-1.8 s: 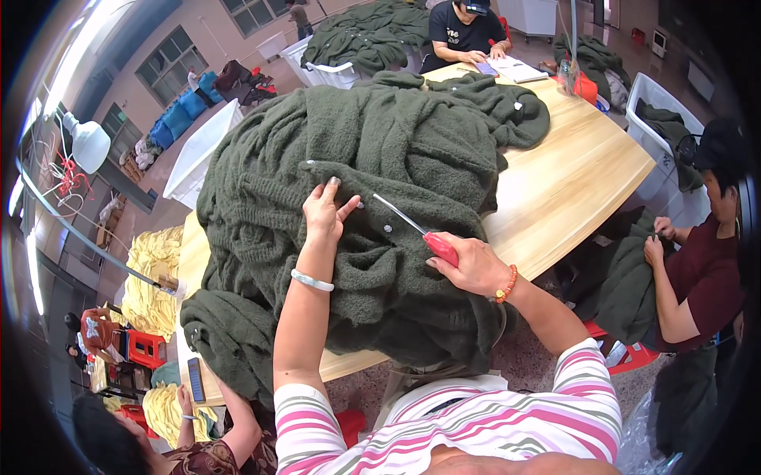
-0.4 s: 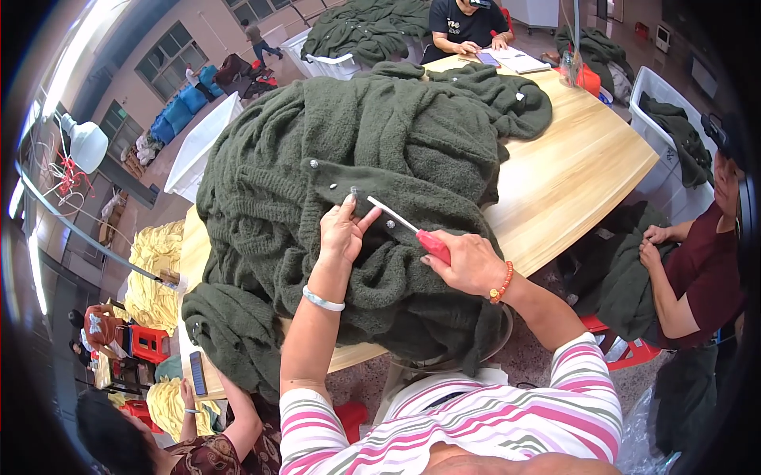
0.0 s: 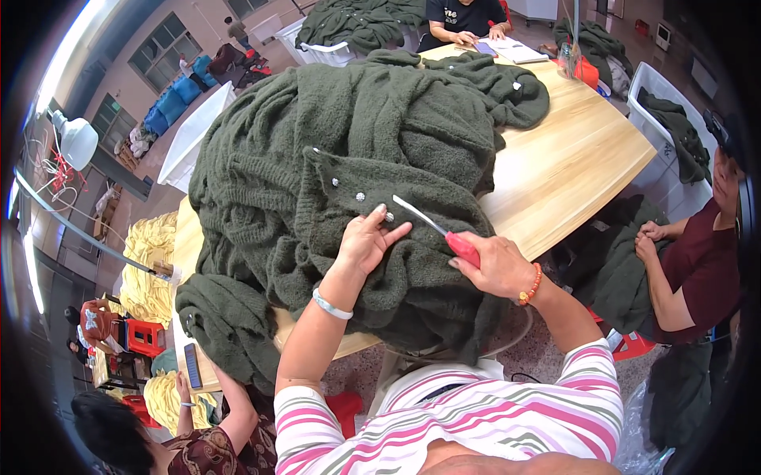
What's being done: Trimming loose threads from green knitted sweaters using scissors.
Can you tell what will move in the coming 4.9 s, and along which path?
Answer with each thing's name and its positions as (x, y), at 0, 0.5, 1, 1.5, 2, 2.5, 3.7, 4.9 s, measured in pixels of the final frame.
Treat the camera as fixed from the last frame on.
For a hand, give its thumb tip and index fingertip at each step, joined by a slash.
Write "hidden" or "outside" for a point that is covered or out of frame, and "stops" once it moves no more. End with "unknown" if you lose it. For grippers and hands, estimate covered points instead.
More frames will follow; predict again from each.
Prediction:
red-handled tool with long metal nozzle: (459, 246) (463, 268) (476, 250) (422, 365) (414, 265) (382, 248) (490, 333) (485, 349)
green knitted sweater: (404, 255) (406, 258) (382, 285) (371, 326) (337, 361) (368, 346) (391, 338) (383, 345)
left hand: (380, 204)/(388, 205) (367, 209)/(376, 210) (325, 322)/(338, 329) (321, 248)/(311, 238) (274, 341)/(287, 320) (346, 352)/(346, 321) (405, 318)/(404, 310) (399, 341)/(402, 333)
right hand: (457, 262)/(457, 239) (462, 285)/(461, 264) (472, 264)/(464, 241) (438, 367)/(432, 356) (409, 284)/(397, 263) (386, 267)/(369, 253) (490, 346)/(487, 325) (493, 360)/(480, 340)

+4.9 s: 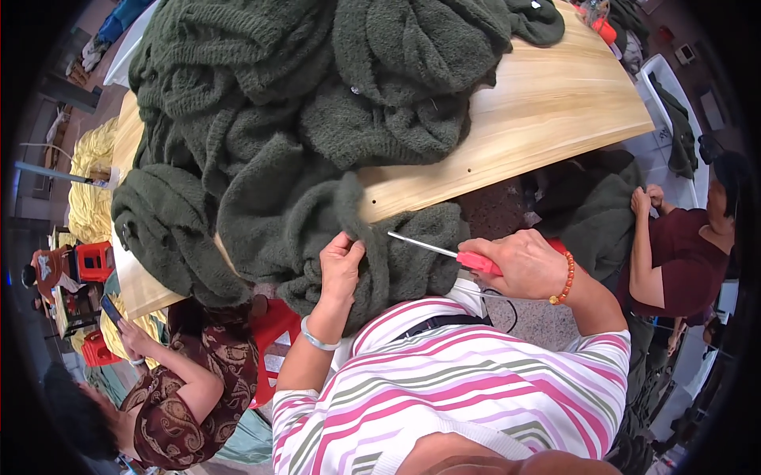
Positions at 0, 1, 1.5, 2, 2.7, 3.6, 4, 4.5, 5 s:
red-handled tool with long metal nozzle: (473, 261) (481, 250) (467, 282) (440, 286) (450, 273) (450, 281) (473, 259) (457, 297) (532, 193)
green knitted sweater: (345, 243) (342, 243) (332, 249) (341, 233) (333, 234) (335, 241) (335, 246) (384, 278) (633, 67)
left hand: (365, 239)/(370, 229) (374, 276)/(369, 248) (373, 266)/(377, 250) (342, 240)/(345, 223) (340, 245)/(344, 231) (341, 259)/(339, 245) (358, 293)/(311, 267) (347, 284)/(317, 248) (570, 171)/(596, 142)
right hand: (482, 275)/(468, 250) (482, 265)/(470, 235) (478, 294)/(461, 267) (458, 291)/(451, 272) (465, 278)/(452, 257) (469, 285)/(448, 266) (481, 269)/(465, 247) (477, 300)/(457, 283) (598, 100)/(611, 72)

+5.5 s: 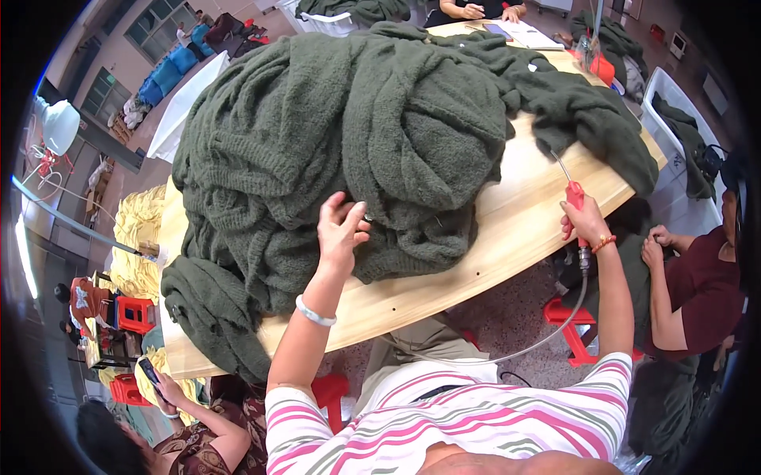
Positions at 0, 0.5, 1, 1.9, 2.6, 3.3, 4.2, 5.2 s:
red-handled tool with long metal nozzle: (574, 196) (514, 176) (493, 194) (432, 239) (421, 61) (579, 235) (516, 328) (500, 344)
green knitted sweater: (285, 113) (285, 113) (267, 128) (351, 190) (361, 166) (400, 175) (392, 159) (389, 170)
left hand: (364, 203)/(350, 195) (328, 186)/(314, 174) (258, 140)/(254, 137) (401, 338)/(404, 313) (407, 340)/(404, 326) (463, 327)/(464, 294) (459, 275)/(456, 272) (435, 296)/(434, 288)
right hand: (563, 202)/(565, 202) (501, 192)/(498, 167) (483, 209)/(477, 181) (416, 263)/(416, 215) (419, 91)/(412, 66) (564, 243)/(568, 228) (511, 346)/(514, 325) (500, 358)/(501, 335)

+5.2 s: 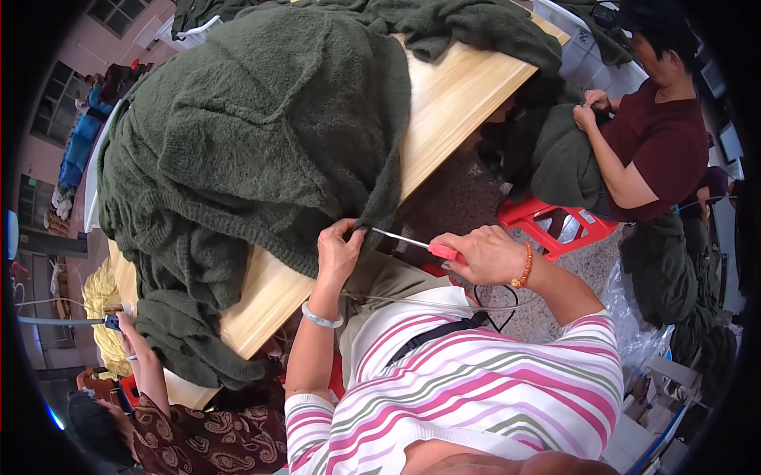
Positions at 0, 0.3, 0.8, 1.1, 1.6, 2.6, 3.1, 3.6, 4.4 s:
red-handled tool with long metal nozzle: (441, 251) (432, 263) (439, 251) (415, 289) (414, 276) (413, 273) (416, 290) (453, 211) (433, 176)
left hand: (361, 230)/(359, 223) (353, 226)/(355, 225) (347, 263)/(338, 249) (341, 252)/(344, 249) (324, 251)/(328, 249) (325, 251)/(331, 251) (325, 254)/(332, 253) (378, 228)/(357, 207) (143, 199)/(142, 205)
right hand: (448, 265)/(439, 241) (445, 271)/(433, 254) (445, 261)/(432, 241) (429, 295)/(418, 279) (431, 280)/(421, 265) (427, 277)/(414, 259) (432, 291)/(419, 278) (453, 226)/(446, 203) (429, 189)/(421, 168)

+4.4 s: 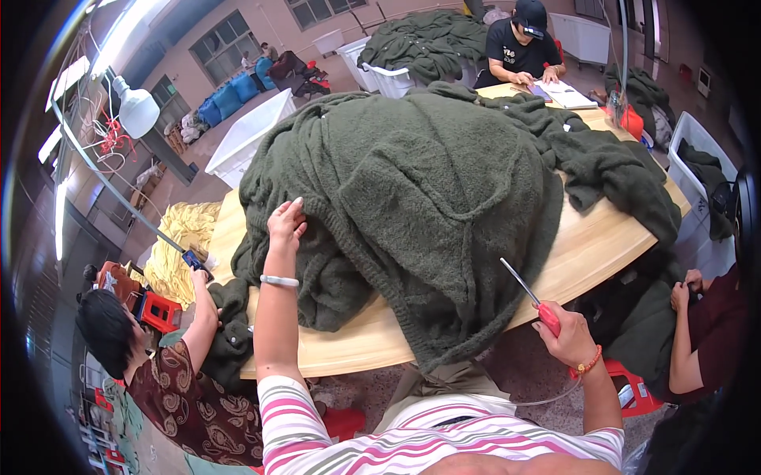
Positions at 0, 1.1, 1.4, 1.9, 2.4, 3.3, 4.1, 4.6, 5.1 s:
red-handled tool with long metal nozzle: (547, 316) (544, 317) (517, 308) (490, 255) (462, 238) (475, 275) (478, 301) (476, 305) (474, 326)
green knitted sweater: (428, 214) (446, 209) (439, 219) (445, 206) (457, 205) (442, 212) (444, 210) (443, 207) (445, 214)
left hand: (297, 197)/(291, 200) (423, 304)/(423, 290) (388, 200)/(383, 185) (418, 187)/(413, 183) (401, 177)/(407, 176) (418, 223)/(413, 218) (420, 255)/(418, 251) (410, 258)/(411, 255) (413, 279)/(410, 275)
right hand: (540, 325)/(542, 306) (536, 323)/(538, 299) (510, 319)/(508, 293) (487, 269)/(491, 250) (465, 253)/(474, 243) (477, 287)/(485, 274) (478, 313)/(483, 298) (477, 320)/(478, 301) (479, 336)/(483, 323)

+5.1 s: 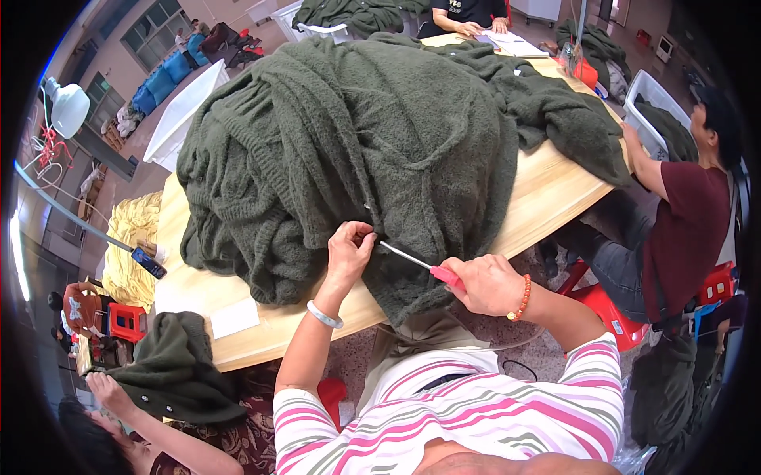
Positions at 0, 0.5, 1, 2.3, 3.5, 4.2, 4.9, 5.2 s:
red-handled tool with long metal nozzle: (445, 275) (477, 255) (497, 245) (420, 246) (510, 245) (493, 261) (488, 254) (498, 252)
green knitted sweater: (398, 160) (393, 159) (386, 154) (215, 307) (242, 316) stops
green knitted sweater: hidden hidden hidden (413, 140) (431, 138) (437, 126) (436, 134) (432, 142)
left hand: (371, 234)/(368, 229) (408, 318)/(415, 292) (336, 238)/(332, 230) (136, 228)/(128, 228) (409, 207)/(394, 202) (395, 178)/(395, 168) (426, 203)/(417, 182) (424, 222)/(407, 200)
right hand: (452, 285)/(454, 271) (474, 268)/(471, 246) (490, 254)/(488, 231) (416, 260)/(410, 237) (500, 253)/(499, 231) (488, 272)/(486, 245) (485, 266)/(486, 248) (493, 262)/(494, 242)

